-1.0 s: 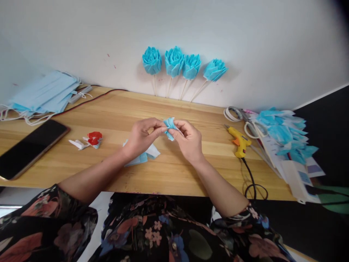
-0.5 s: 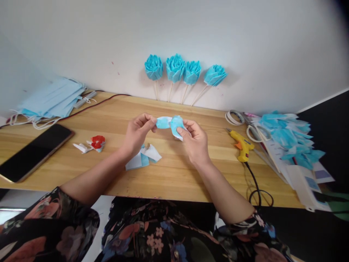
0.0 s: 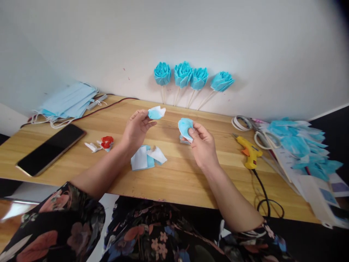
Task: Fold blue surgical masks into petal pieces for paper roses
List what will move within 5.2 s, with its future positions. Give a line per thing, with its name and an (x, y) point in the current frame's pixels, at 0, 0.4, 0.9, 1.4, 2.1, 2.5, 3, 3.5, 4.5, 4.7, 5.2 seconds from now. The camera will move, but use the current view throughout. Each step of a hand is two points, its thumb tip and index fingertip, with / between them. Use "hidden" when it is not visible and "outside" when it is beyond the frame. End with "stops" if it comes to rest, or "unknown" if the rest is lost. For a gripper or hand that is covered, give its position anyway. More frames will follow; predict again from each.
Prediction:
larger blue and white mask piece: (185, 129) (179, 133) (181, 130) (181, 131) (176, 133) (175, 131) (172, 131) (174, 131) (177, 135) (178, 135) (175, 139)
small folded blue mask petal: (156, 113) (162, 119) (161, 136) (158, 138) (158, 145) stops
left hand: (148, 111)/(145, 115) (155, 116)/(154, 117) (159, 132)/(166, 134) (163, 121)/(162, 135) (174, 134)/(172, 134) (172, 134)/(168, 132) (169, 126)/(166, 127) (172, 132)/(168, 130) (174, 132)/(170, 134) stops
right hand: (188, 128)/(187, 122) (184, 131)/(180, 124) (182, 134)/(182, 121) (183, 133)/(181, 122) (177, 137)/(177, 124) (185, 133)/(183, 121) (178, 137)/(178, 125) (178, 136)/(181, 132) (192, 128)/(181, 137) (181, 133)/(182, 139) (181, 133)/(181, 138)

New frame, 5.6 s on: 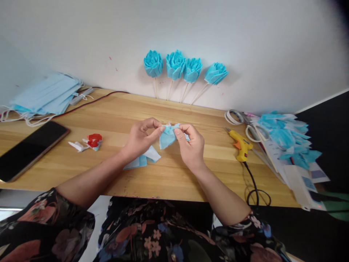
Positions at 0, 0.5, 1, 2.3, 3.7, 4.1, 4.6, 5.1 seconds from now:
larger blue and white mask piece: (168, 135) (167, 136) (167, 133) (168, 134) (167, 133) (160, 128) (162, 127) (167, 135)
left hand: (165, 127)/(161, 132) (165, 126)/(160, 132) (164, 122)/(158, 128) (163, 126)/(159, 131) (166, 126)/(160, 131) (160, 119)/(153, 126) (161, 120)/(153, 125) (165, 124)/(159, 130)
right hand: (175, 129)/(175, 133) (176, 128)/(175, 133) (177, 127)/(174, 127) (171, 131)/(175, 136) (177, 127)/(177, 131) (176, 130)/(176, 134) (190, 120)/(189, 103) (167, 135)/(173, 111)

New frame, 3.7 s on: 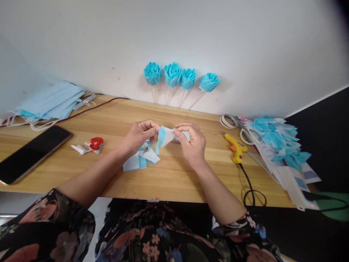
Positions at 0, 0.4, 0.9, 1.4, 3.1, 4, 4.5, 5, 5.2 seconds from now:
larger blue and white mask piece: (165, 136) (159, 131) (161, 131) (165, 138) (165, 132) (175, 131) (183, 133) (167, 140) (165, 137)
left hand: (164, 129)/(159, 133) (159, 123)/(153, 129) (160, 124)/(153, 128) (164, 127)/(158, 133) (158, 122)/(156, 131) (160, 124)/(160, 123) (141, 106)/(151, 110) (167, 130)/(165, 132) (163, 127)/(159, 133)
right hand: (175, 130)/(175, 134) (174, 132)/(174, 136) (187, 123)/(185, 108) (166, 137)/(171, 115) (171, 134)/(173, 116) (180, 127)/(182, 114) (185, 125)/(183, 114) (172, 133)/(171, 118) (177, 128)/(174, 119)

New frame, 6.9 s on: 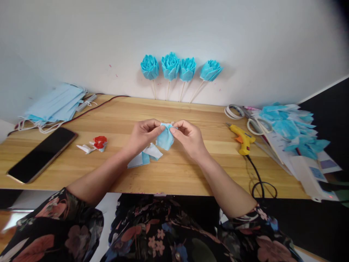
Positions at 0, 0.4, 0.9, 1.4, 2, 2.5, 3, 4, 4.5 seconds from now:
larger blue and white mask piece: (166, 136) (165, 136) (161, 127) (160, 129) (162, 129) (165, 135) (166, 131) (173, 129) (167, 133)
left hand: (169, 128)/(163, 132) (169, 128)/(162, 132) (160, 119)/(153, 127) (159, 118)/(153, 128) (160, 121)/(158, 127) (164, 125)/(162, 131) (163, 124)/(160, 129) (161, 122)/(162, 126) (165, 124)/(160, 129)
right hand: (169, 129)/(172, 131) (170, 129)/(173, 132) (177, 200)/(173, 191) (203, 256)/(205, 260) (164, 128)/(173, 134) (187, 117)/(176, 111) (174, 126)/(171, 112) (176, 124)/(174, 111) (170, 128)/(168, 117)

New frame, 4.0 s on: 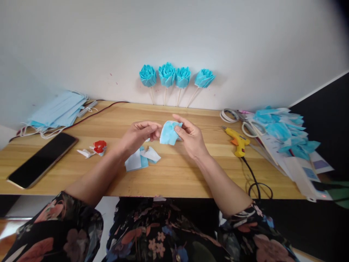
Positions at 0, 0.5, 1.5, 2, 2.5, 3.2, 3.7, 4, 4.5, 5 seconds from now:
larger blue and white mask piece: (170, 132) (164, 137) (161, 132) (159, 128) (156, 127) (159, 128) (155, 128) (156, 125) stops
white-handled scissors: (249, 127) (249, 127) (249, 127) (249, 127) (269, 118) (198, 121) (182, 134) (179, 136) (175, 140) (175, 139)
left hand: (158, 126)/(160, 130) (162, 128)/(158, 133) (157, 127)/(154, 130) (154, 124)/(151, 127) (151, 122)/(148, 126) (155, 122)/(151, 128) (154, 121)/(149, 126) (153, 119)/(149, 125) stops
right hand: (172, 127)/(171, 116) (167, 131)/(166, 121) (181, 121)/(177, 111) (251, 126)/(252, 121) (270, 110)/(268, 110) (194, 127)/(192, 110) (182, 139)/(179, 129) (182, 139)/(170, 141) (177, 139)/(166, 147) (177, 138)/(164, 146)

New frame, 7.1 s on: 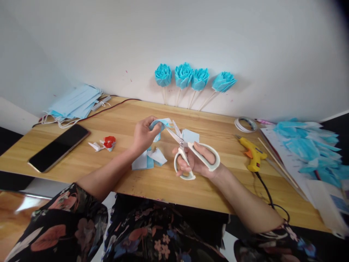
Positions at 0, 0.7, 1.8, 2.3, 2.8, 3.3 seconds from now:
larger blue and white mask piece: (161, 124) (161, 123) (168, 134) stops
white-handled scissors: (186, 148) (218, 138) (216, 135) stops
left hand: (160, 124)/(159, 129) (162, 121)/(157, 129) (170, 127)/(167, 129) (168, 126)/(163, 131) stops
right hand: (193, 141)/(175, 155) (216, 138)/(221, 131) (173, 133)/(175, 138) (179, 130)/(179, 130) (175, 133)/(180, 139) (176, 131)/(178, 133)

